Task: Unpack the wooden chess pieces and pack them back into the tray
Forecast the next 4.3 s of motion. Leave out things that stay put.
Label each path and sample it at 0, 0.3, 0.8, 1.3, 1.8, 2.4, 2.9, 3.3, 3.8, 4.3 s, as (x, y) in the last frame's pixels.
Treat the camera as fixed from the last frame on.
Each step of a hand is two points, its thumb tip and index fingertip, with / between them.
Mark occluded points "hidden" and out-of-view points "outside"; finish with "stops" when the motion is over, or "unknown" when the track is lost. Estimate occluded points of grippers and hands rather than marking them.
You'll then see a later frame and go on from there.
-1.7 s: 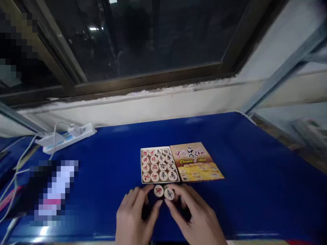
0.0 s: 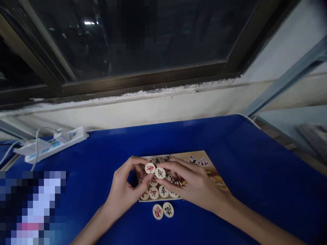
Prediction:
wooden chess piece with red chariot character: (150, 168) (150, 171) (151, 176) (140, 161) (142, 162) stops
wooden chess piece with black soldier character: (160, 174) (160, 171) (162, 175) (167, 155) (166, 161) stops
wooden chess piece with red general character: (158, 212) (158, 212) (158, 212) (158, 212) (158, 212) (158, 212) (158, 212) (158, 215) (163, 218) (165, 221)
wooden chess piece with black cannon character: (168, 210) (168, 210) (168, 210) (168, 210) (168, 210) (168, 210) (168, 210) (168, 213) (174, 216) (175, 218)
left hand: (150, 173)/(149, 164) (155, 177)/(153, 165) (156, 182)/(149, 174) (142, 163)/(140, 158) (141, 163)/(144, 158) (121, 211)/(124, 201) (150, 229)/(154, 212) (155, 227)/(159, 214) (163, 227)/(162, 217) (158, 233)/(168, 219)
right hand: (162, 178)/(157, 168) (163, 176)/(159, 168) (164, 181)/(164, 174) (166, 158)/(168, 153) (170, 156)/(168, 157) (218, 195)/(212, 188) (179, 225)/(168, 205) (180, 233)/(166, 207) (173, 222)/(177, 218) (175, 224)/(179, 224)

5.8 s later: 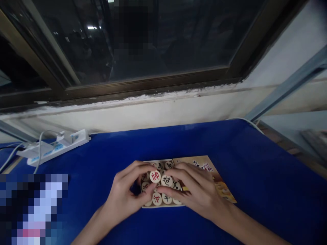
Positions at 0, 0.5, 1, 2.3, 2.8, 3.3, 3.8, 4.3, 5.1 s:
wooden chess piece with red general character: (155, 176) (153, 167) (153, 168) (153, 164) stops
wooden chess piece with black cannon character: (167, 181) (161, 164) (161, 167) (161, 163) stops
yellow and brown Chinese chess box lid: (203, 178) (203, 178) (203, 178) hidden hidden (157, 185) (157, 185) (161, 185) (161, 183)
left hand: (152, 182)/(157, 170) (150, 169)/(154, 160) (152, 168)/(153, 160) unknown
right hand: (163, 183)/(165, 176) (162, 166)/(160, 163) (166, 168)/(162, 166) unknown

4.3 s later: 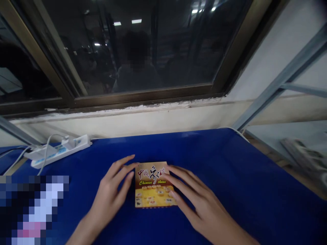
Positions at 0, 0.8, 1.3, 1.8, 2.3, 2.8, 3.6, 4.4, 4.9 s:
yellow and brown Chinese chess box lid: (154, 183) (155, 183) (155, 183) (155, 183) (155, 183) (155, 183) (160, 178) (193, 184) (194, 182)
left hand: (132, 175)/(139, 165) (139, 171)/(141, 159) (144, 181)/(146, 164) (141, 221)/(138, 160) (139, 221)/(137, 159) (140, 219)/(141, 161) (143, 216)/(138, 156) (130, 169)/(130, 154) (139, 203)/(139, 196)
right hand: (176, 192)/(164, 176) (167, 184)/(162, 172) (167, 182)/(164, 165) (173, 211)/(166, 158) (176, 213)/(166, 159) (178, 208)/(167, 161) (175, 200)/(169, 160) (199, 201)/(202, 168) (178, 203)/(176, 197)

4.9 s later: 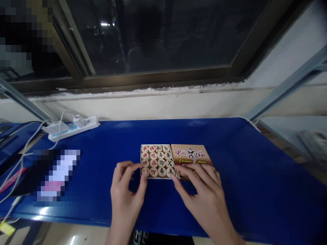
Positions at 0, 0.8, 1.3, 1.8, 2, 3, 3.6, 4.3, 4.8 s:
wooden chess piece with red advisor character: (146, 172) (146, 171) (156, 189) (156, 183) stops
wooden chess piece with black horse character: (171, 173) (171, 172) (167, 189) (165, 184) stops
wooden chess piece with red soldier character: (154, 172) (154, 172) (154, 172) (154, 172) (153, 171) (154, 171) (153, 171) (150, 177) (147, 182)
wooden chess piece with black soldier character: (162, 172) (162, 172) (162, 172) (162, 172) (162, 170) (163, 171) (162, 170) (170, 179) (175, 186)
left hand: (142, 171)/(143, 166) (145, 172)/(144, 168) (153, 194)/(155, 182) (149, 187)/(151, 175) (153, 174)/(150, 168) stops
right hand: (178, 174)/(177, 169) (173, 173)/(176, 171) (171, 194)/(167, 186) (178, 189)/(172, 184) (167, 177)/(166, 171) (165, 173)/(165, 171) (166, 173)/(166, 169) unknown

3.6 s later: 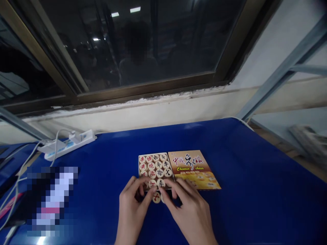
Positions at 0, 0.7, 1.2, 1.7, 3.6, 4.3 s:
wooden chess piece with red soldier character: (152, 184) (149, 192) (146, 199) stops
wooden chess piece with black soldier character: (161, 183) (169, 192) (175, 200) stops
wooden chess piece with red soldier character: (144, 175) (144, 175) (144, 175) (144, 175) (137, 201) hidden

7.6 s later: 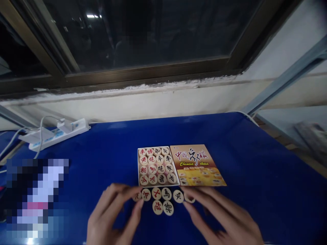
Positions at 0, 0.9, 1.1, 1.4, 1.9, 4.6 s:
wooden chess piece with red character: (144, 161) (144, 161) (143, 162) (144, 162) (155, 166) (148, 210)
wooden chess piece with black chariot character: (168, 159) (168, 159) (167, 160) (168, 160) (166, 167) (181, 210)
right hand: (188, 201)/(180, 190) (171, 157)/(169, 157) (169, 160)/(167, 158) (168, 161)/(166, 158) (168, 167)/(165, 161) (195, 204)/(187, 201)

